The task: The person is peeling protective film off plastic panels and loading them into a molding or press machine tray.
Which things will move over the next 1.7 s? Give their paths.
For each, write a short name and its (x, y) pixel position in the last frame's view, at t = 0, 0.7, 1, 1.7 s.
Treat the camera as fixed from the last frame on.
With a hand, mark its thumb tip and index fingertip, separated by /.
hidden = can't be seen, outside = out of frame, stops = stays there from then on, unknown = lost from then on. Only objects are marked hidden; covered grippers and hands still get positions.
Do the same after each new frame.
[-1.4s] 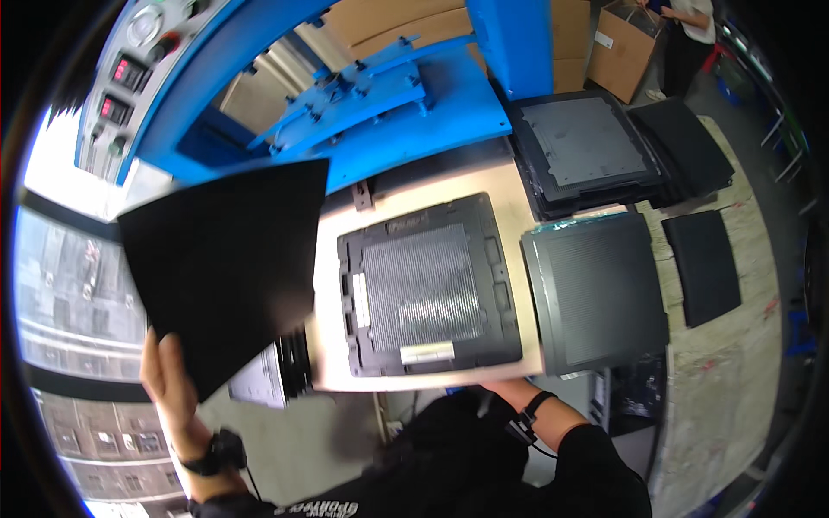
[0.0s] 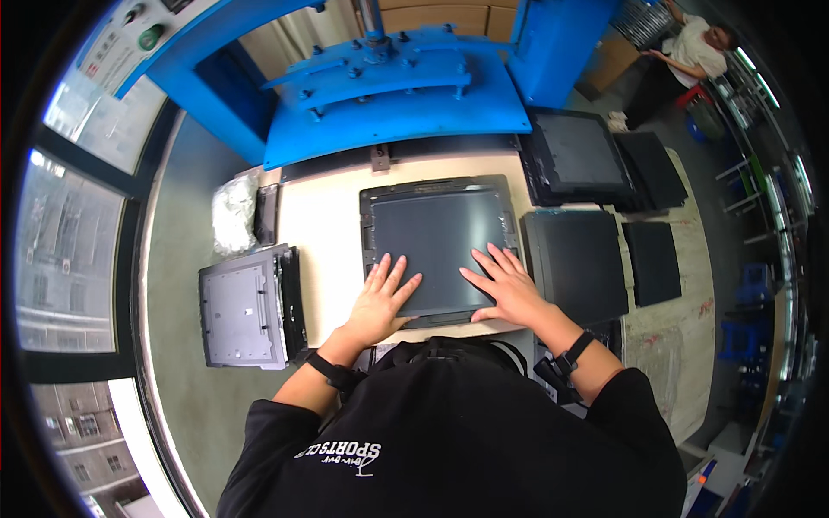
black plastic sheet panel: (438, 253) (438, 260) (441, 258) (354, 203)
left hand: (414, 323)/(420, 276) (440, 285)/(427, 233) (438, 267)/(424, 225) (393, 243)/(402, 220)
right hand: (473, 318)/(464, 270) (448, 264)/(455, 213) (439, 241)/(447, 197) (414, 254)/(386, 237)

